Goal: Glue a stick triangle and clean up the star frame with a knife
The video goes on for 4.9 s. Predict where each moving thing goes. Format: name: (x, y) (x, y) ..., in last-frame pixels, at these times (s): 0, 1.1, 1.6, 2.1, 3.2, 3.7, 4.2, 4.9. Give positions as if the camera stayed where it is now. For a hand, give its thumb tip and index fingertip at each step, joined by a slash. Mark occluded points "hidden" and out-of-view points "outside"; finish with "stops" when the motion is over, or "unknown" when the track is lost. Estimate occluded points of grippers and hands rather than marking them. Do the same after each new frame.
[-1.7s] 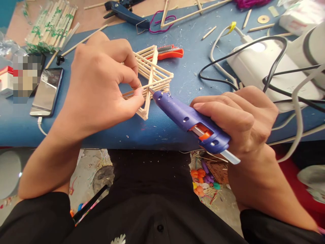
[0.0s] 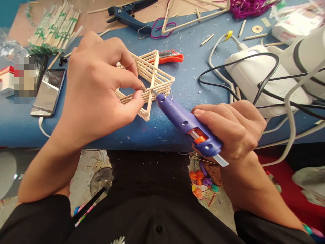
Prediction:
blue hot glue gun: (190, 126) hidden (247, 21) (209, 41) (205, 38) stops
star-shaped stick frame: (146, 82) (133, 84) (130, 85) (128, 83) (126, 83) (126, 83) (127, 84) (118, 90)
left hand: (141, 91)/(138, 92) (118, 116)/(100, 85) (116, 109)/(113, 92) (112, 107)/(99, 91) (117, 127)/(113, 99) (132, 138)/(119, 102) (135, 141)/(119, 105) (97, 107)/(82, 84)

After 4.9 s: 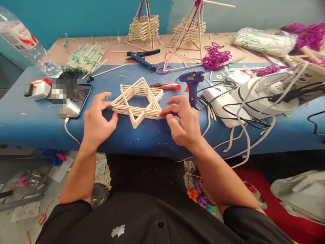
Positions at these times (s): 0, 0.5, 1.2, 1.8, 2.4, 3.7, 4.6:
star-shaped stick frame: (138, 102) (137, 101) (138, 103) (136, 103) (136, 101) (128, 103) (119, 95)
left hand: (117, 113)/(112, 96) (119, 90)/(119, 92) (127, 93)/(126, 93) (108, 100)/(120, 94) (118, 106)/(123, 95) (111, 107)/(108, 104) (96, 95)/(95, 91)
right hand: (167, 117)/(165, 104) (159, 103)/(149, 94) (156, 102)/(147, 93) (166, 103)/(152, 101) (164, 104)/(152, 99) (155, 117)/(157, 100) (164, 93)/(164, 90)

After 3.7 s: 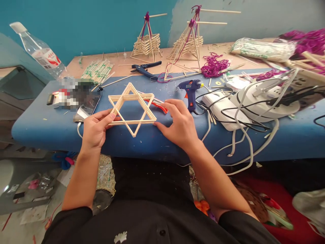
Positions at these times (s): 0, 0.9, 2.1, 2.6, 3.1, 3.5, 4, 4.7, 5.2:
star-shaped stick frame: (132, 109) (125, 102) (139, 90) (130, 90) (129, 87) stops
orange utility knife: (158, 104) (166, 97) stops
wooden stick: (103, 79) (103, 79) (103, 79) (103, 79) (103, 79) (107, 74) (107, 64) (121, 62) (126, 63)
left hand: (117, 113)/(115, 110) (105, 103)/(104, 100) (127, 92)/(124, 78) (123, 81)/(121, 84) (97, 85)/(96, 83) (100, 89)/(95, 84) (97, 73)/(95, 69) (115, 68)/(118, 73) (120, 65)/(124, 67)
right hand: (157, 122)/(158, 106) (165, 100)/(165, 97) (148, 96)/(148, 81) (155, 109)/(155, 90) (154, 110)/(151, 103) (155, 109)/(151, 102) (156, 111)/(152, 104) (156, 110)/(152, 105) (156, 110)/(152, 107)

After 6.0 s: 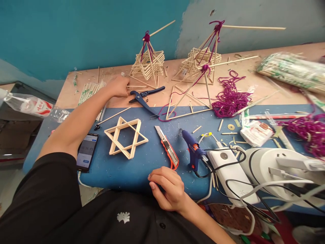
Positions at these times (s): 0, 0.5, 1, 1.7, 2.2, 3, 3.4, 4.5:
star-shaped stick frame: (125, 138) (125, 138) (125, 138) (126, 138) (119, 118) (116, 114) stops
wooden stick: (135, 86) (126, 86) (116, 104) (102, 161) (112, 141) (126, 222) (129, 218) (127, 237)
wooden stick: (137, 86) (129, 84) (123, 101) (118, 144) (119, 132) (141, 160) (141, 162) (137, 175)
wooden stick: (114, 116) (114, 116) (115, 114) (116, 147) (117, 128) (142, 174) (140, 175) (137, 184)
left hand: (128, 96)/(128, 89) (120, 96)/(118, 98) (112, 117)/(114, 115) (118, 153)/(122, 139) (109, 129)/(114, 126) (147, 183)/(152, 163) (143, 183)/(147, 162) (145, 184)/(147, 161)
right hand: (153, 181)/(149, 182) (152, 182)/(148, 184) (147, 187)/(143, 188) (139, 191)/(136, 192) (140, 190)/(137, 192) (129, 174)/(136, 173) unknown

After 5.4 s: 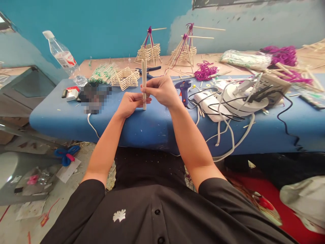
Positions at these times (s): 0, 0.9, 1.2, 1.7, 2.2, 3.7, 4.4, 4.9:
star-shaped stick frame: (125, 77) (125, 77) (127, 78) (130, 84) stops
wooden stick: (144, 84) (153, 82) (142, 83) (134, 88) (131, 89) (133, 87) stops
wooden stick: (145, 84) (144, 93) (138, 98) stops
wooden stick: (146, 85) (145, 95) (138, 99) stops
left hand: (149, 100)/(150, 97) (134, 99)/(135, 97) (126, 84)/(126, 84) (118, 88)/(123, 88) (118, 94)/(118, 93) (118, 94)/(118, 94) stops
right hand: (141, 90)/(142, 91) (151, 78)/(155, 59) (152, 75)/(147, 74) (148, 82)/(146, 88) (144, 85)/(141, 87) (148, 82)/(146, 84) stops

